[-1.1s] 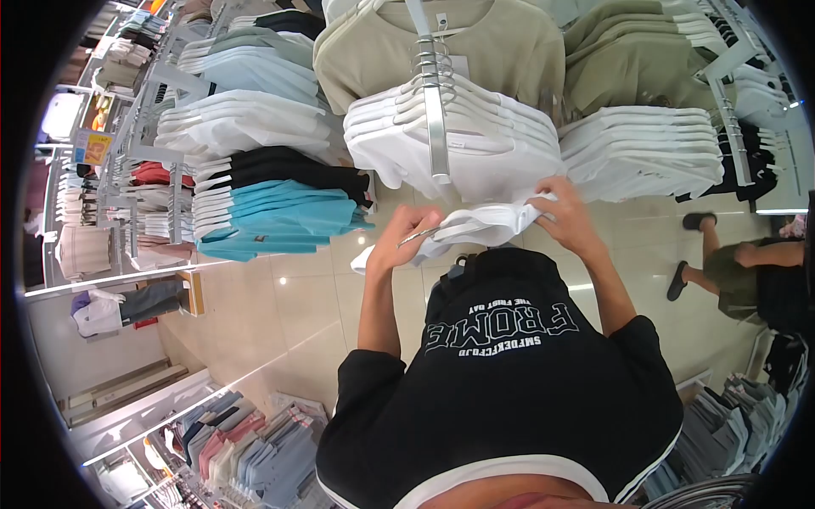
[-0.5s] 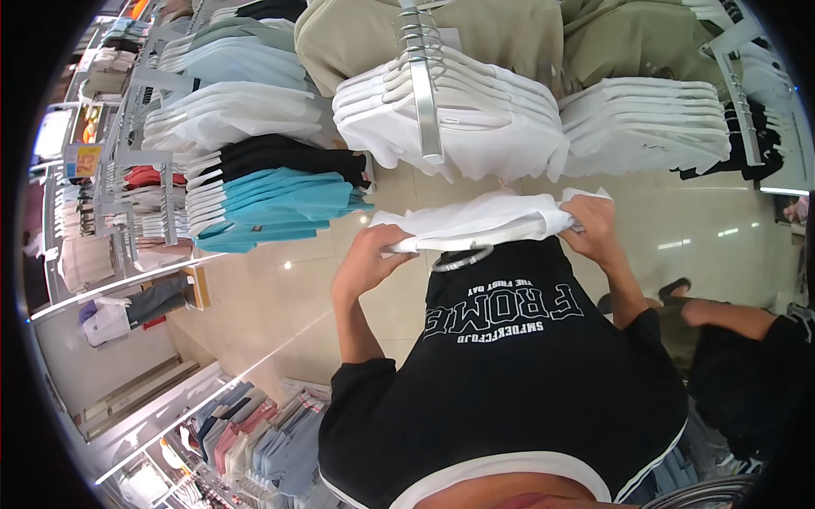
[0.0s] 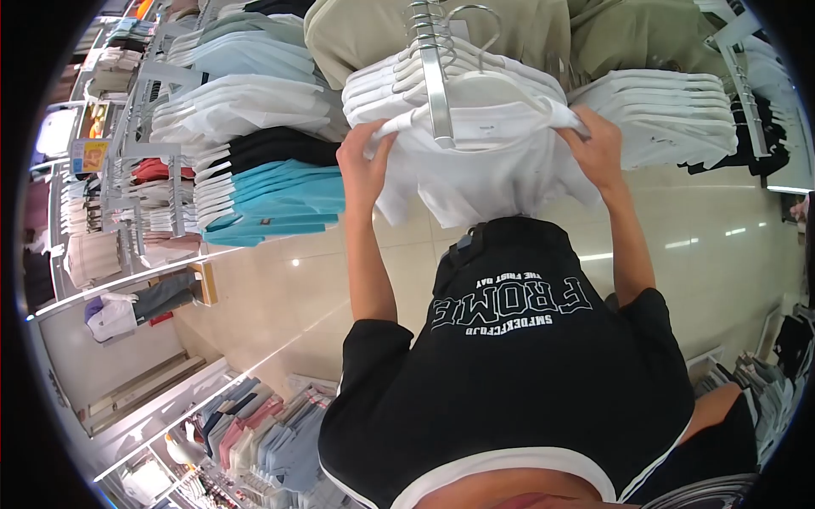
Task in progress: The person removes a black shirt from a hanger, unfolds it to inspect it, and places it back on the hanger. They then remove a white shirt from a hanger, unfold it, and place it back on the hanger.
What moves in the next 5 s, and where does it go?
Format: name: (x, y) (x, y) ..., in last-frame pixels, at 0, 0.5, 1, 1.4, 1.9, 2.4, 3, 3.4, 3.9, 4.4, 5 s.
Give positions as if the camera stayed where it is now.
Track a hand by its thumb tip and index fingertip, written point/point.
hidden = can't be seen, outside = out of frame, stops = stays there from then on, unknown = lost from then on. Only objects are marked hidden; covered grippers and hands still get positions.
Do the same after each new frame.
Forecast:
white T-shirt on white hanger: (474, 155) (461, 139) (457, 140) (462, 138) (461, 141) (463, 139) (466, 135) (467, 134) (466, 136) stops
left hand: (393, 136)/(385, 124) (380, 144)/(373, 134) (344, 145)/(341, 138) (358, 136)/(356, 127) (356, 142)/(348, 133) (359, 138)/(353, 129) (358, 135)/(354, 122) (372, 134)/(365, 119) (373, 137)/(362, 126) (341, 150)/(342, 142) (353, 148)/(344, 130)
right hand: (557, 127)/(567, 115) (520, 126)/(530, 113) (565, 136)/(566, 123) (558, 133)/(563, 122) (555, 140)/(563, 128) (562, 140)/(568, 130) (562, 137)/(566, 126) (567, 133)/(568, 121) (569, 133)/(570, 120) (576, 133)/(575, 121) (558, 140)/(563, 126)

